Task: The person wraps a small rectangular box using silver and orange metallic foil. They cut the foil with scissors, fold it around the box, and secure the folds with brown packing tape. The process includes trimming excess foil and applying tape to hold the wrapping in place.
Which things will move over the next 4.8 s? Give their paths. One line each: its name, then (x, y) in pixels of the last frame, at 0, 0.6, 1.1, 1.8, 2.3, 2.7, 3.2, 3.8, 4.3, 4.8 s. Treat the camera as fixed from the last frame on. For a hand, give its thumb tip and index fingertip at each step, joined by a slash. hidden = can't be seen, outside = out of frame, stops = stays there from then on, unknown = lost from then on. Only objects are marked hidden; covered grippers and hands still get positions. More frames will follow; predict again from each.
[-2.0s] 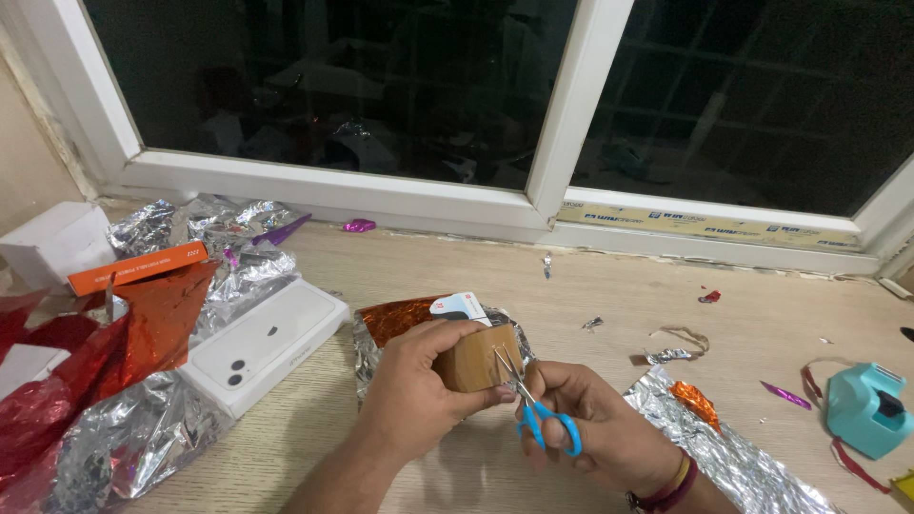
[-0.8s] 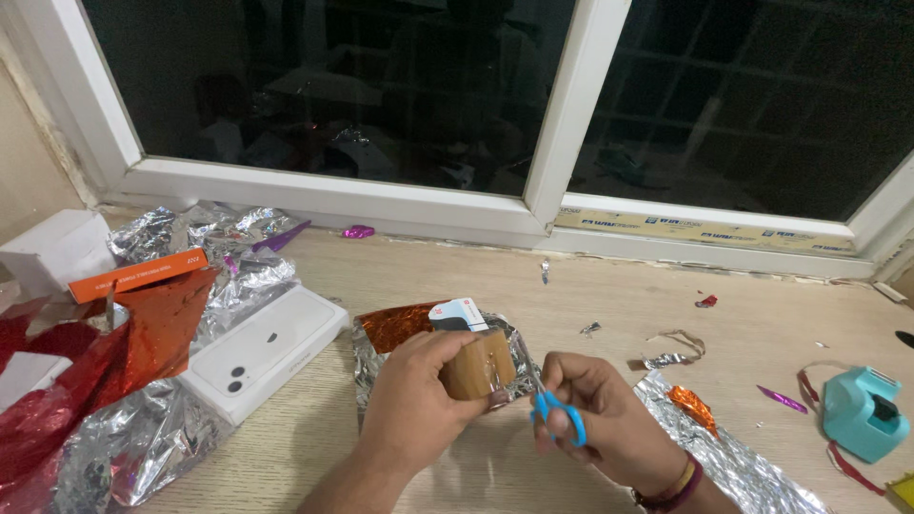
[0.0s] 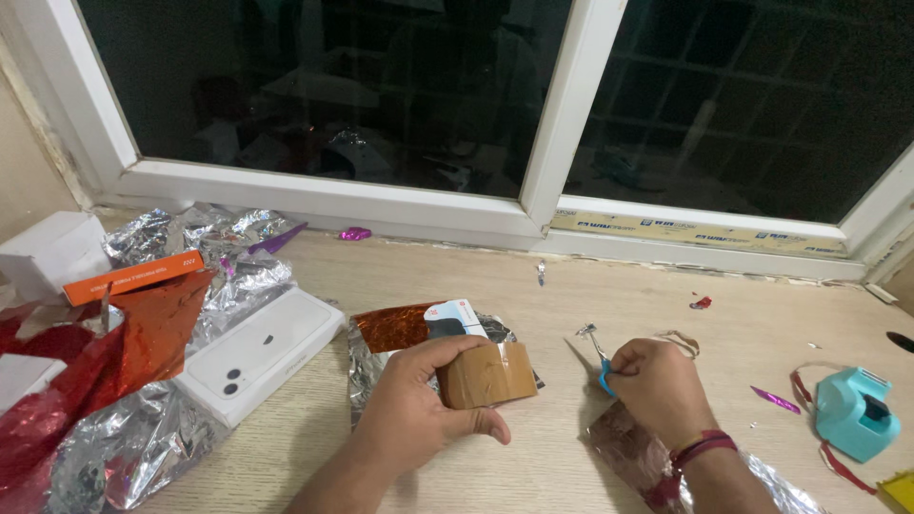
brown packing tape roll: (488, 376) (487, 379) (481, 382) (489, 388) (494, 394) (495, 393) (485, 377) (486, 384) (480, 367) (490, 380)
small piece of brown tape: hidden hidden hidden hidden hidden hidden hidden hidden (532, 354) (561, 345)
left hand: (514, 441)/(496, 357) (516, 431)/(497, 355) (506, 419)/(497, 345) (516, 418)/(504, 355) (499, 429)/(514, 366) (516, 439)/(513, 368) (516, 434)/(502, 350) (523, 435)/(497, 369) (493, 389)/(480, 373) (469, 362)/(467, 372)
right hand: (609, 379)/(614, 374) (609, 378)/(601, 372) (518, 388)/(516, 360) (523, 378)/(524, 369) (534, 365)/(529, 373) (543, 361)/(531, 370) (557, 353)/(540, 357) (529, 370)/(523, 364) (557, 356)/(553, 356) (576, 343)/(574, 340)

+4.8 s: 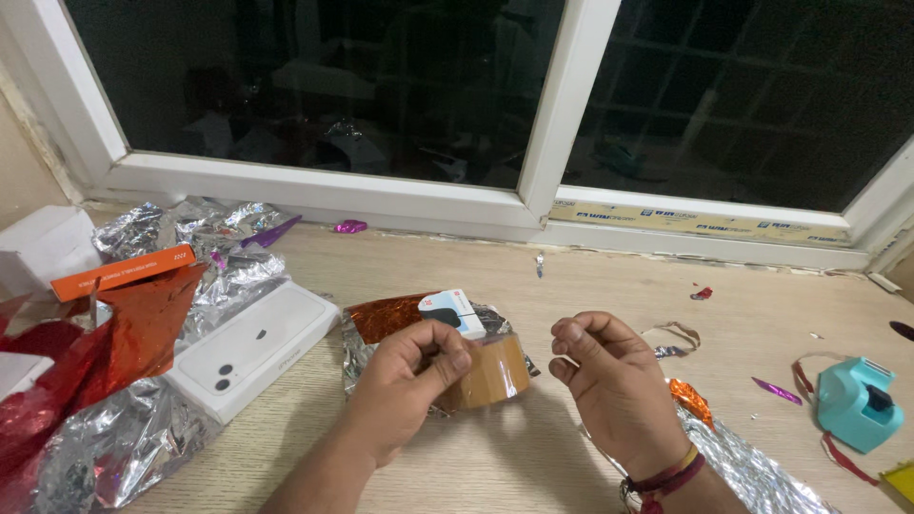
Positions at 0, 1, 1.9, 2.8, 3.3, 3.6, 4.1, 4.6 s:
brown packing tape roll: (486, 371) (268, 401) (280, 380) stops
small piece of brown tape: (560, 336) (532, 365) (505, 345) (490, 343) (501, 369) (499, 369) stops
left hand: (466, 353)/(465, 363) (305, 333)/(304, 310) (395, 299)/(396, 281) (483, 356)/(482, 354) (498, 378)/(495, 376) (492, 372)/(485, 359) stops
right hand: (575, 333)/(573, 330) (560, 343)/(550, 350) (552, 329)/(500, 342) (561, 337)/(496, 344) (518, 373)/(502, 367) (517, 369)/(506, 369) (521, 374)/(505, 355) (514, 379)/(507, 386)

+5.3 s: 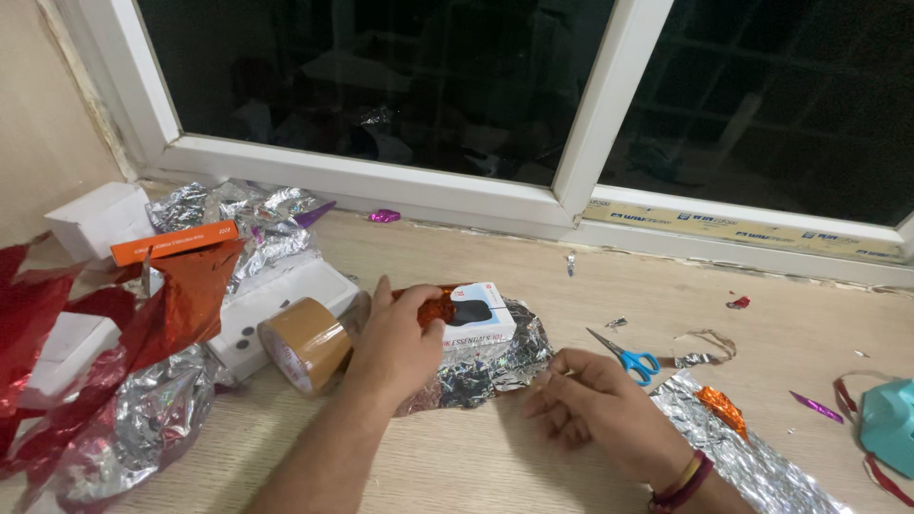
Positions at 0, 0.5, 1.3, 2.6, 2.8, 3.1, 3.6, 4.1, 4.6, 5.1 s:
small white and blue box: (473, 318) (512, 335) (549, 342) (546, 339) (547, 341) (552, 359) (547, 349) (542, 342) stops
orange and silver foil wrapper: (476, 366) (513, 389) (514, 367) (522, 372) (522, 372) (519, 374) (517, 374) (511, 369) stops
small piece of brown tape: (543, 376) (582, 343) (550, 363) (543, 362) (542, 365) (596, 339) (536, 376) (531, 367) (527, 357) (520, 354)
left hand: (436, 327)/(432, 289) (486, 359)/(485, 349) outside/(536, 479) (515, 388)/(504, 389) (500, 388)/(489, 385) (494, 377)/(478, 381) (497, 390)/(478, 388) (513, 383)/(512, 343) (507, 384)/(518, 351) (510, 385)/(522, 342)
right hand: (547, 376)/(540, 394) (589, 345)/(581, 360) (562, 368)/(546, 365) (564, 358)/(561, 375) (561, 359)/(559, 367) (609, 346)/(602, 353) (554, 379)/(552, 383) (551, 357)/(543, 364) (539, 364)/(537, 351) (547, 361)/(549, 346)

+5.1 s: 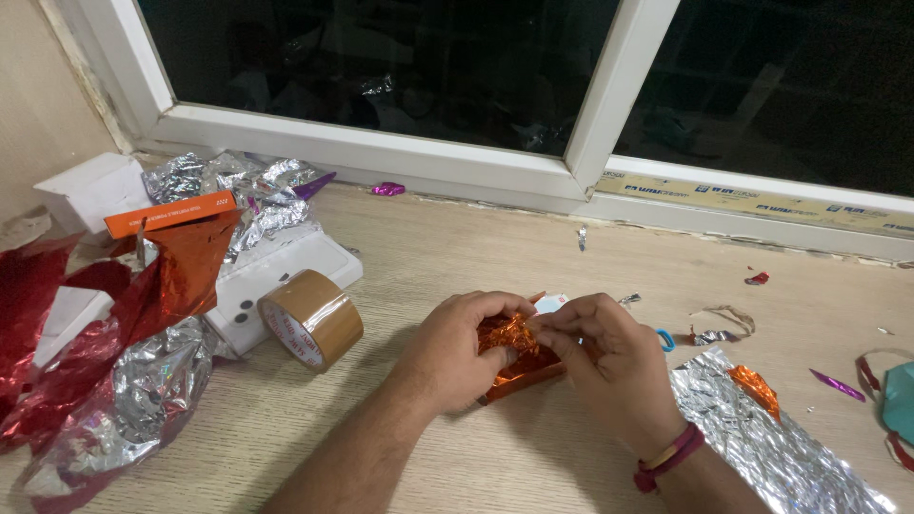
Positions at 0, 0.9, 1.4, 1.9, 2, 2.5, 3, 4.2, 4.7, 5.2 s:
small white and blue box: (548, 308) (549, 308) (547, 323) (551, 322) (553, 322) (558, 328) (526, 326) (535, 326) (529, 324) (517, 318)
orange and silver foil wrapper: (514, 348) (511, 351) (515, 354) (524, 356) (524, 353) (520, 345) (518, 351) (542, 361) (530, 358) (511, 351)
small piece of brown tape: (526, 328) (521, 339) (520, 342) (525, 349) (530, 351) (530, 345) (481, 321) hidden hidden hidden
left hand: (515, 360)/(528, 316) (518, 357)/(521, 332) (513, 354)/(518, 333) (508, 357)/(525, 350) (504, 354)/(522, 349) (536, 383)/(513, 317) (456, 331)/(493, 275) (542, 349)/(526, 345) (531, 320)/(528, 295) (490, 325)/(507, 303)
right hand: (553, 335)/(556, 321) (542, 348)/(530, 341) (540, 395)/(523, 346) (547, 393)/(533, 351) (552, 392)/(547, 359) (575, 388)/(570, 300) (558, 403)/(543, 339) (598, 344)/(600, 324) (540, 395)/(536, 354) (522, 410)/(516, 341)

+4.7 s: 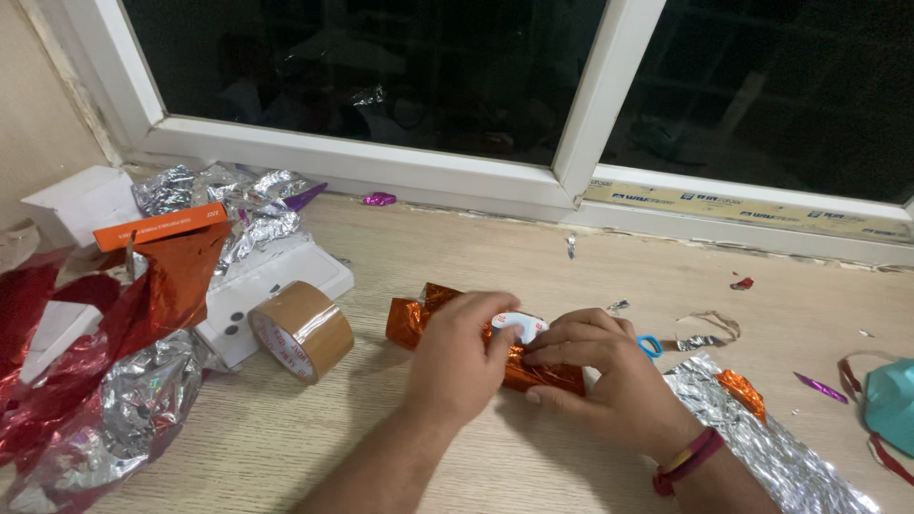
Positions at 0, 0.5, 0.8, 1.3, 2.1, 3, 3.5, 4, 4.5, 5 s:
brown packing tape roll: (301, 331) (301, 331) (301, 331) (301, 331) (301, 331) (441, 334) (479, 332) (482, 320) (476, 309) (477, 312)
small white and blue box: (516, 330) (504, 324) (500, 324) (511, 323) (487, 324) (596, 302) stops
orange and silver foil wrapper: (517, 364) (498, 357) (496, 359) (510, 355) (429, 328) (554, 286) stops
small piece of brown tape: hidden hidden hidden hidden (442, 326) (546, 281) stops
left hand: (518, 326)/(514, 302) (477, 332)/(494, 309) (483, 331)/(498, 311) (489, 317)/(497, 298) (302, 262)/(297, 255) (450, 324)/(448, 295) (478, 378)/(480, 308) (501, 368)/(490, 303) (513, 359)/(488, 321) (509, 350)/(483, 335)
right hand: (528, 400)/(523, 359) (510, 416)/(503, 347) (501, 420)/(492, 340) (596, 315)/(593, 288) (469, 402)/(464, 361) (487, 385)/(506, 308) (512, 366)/(509, 309) (515, 346)/(516, 322) (523, 339)/(520, 330) (518, 341)/(525, 335)

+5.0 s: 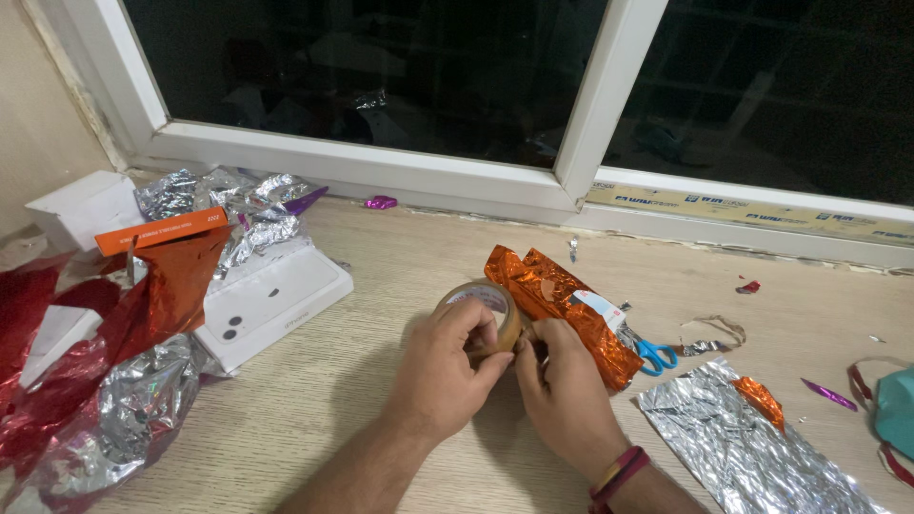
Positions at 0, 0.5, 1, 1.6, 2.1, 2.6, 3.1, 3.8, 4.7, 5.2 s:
brown packing tape roll: (478, 318) (480, 314) (480, 314) (484, 313) (487, 312) (486, 307) (473, 305) (441, 316) (460, 320) (483, 328)
blue-handled scissors: (650, 353) (650, 353) (650, 353) (650, 353) (650, 353) (650, 353) (650, 353) (657, 359) (609, 330) (521, 358)
left hand: (510, 357)/(484, 342) (509, 352)/(475, 342) (510, 351)/(482, 344) (509, 353)/(485, 345) (503, 359)/(480, 352) (496, 348)/(475, 334) (508, 345)/(507, 332) (446, 289)/(446, 288) (458, 296)/(467, 289) (480, 299)/(490, 284)
right hand: (519, 348)/(527, 342) (523, 350)/(526, 338) (520, 344)/(522, 321) (523, 344)/(521, 339) (528, 351)/(521, 339) (520, 355)/(519, 334) (540, 340)/(551, 326) (668, 369)/(680, 358) (610, 349)/(616, 328) (532, 400)/(553, 361)

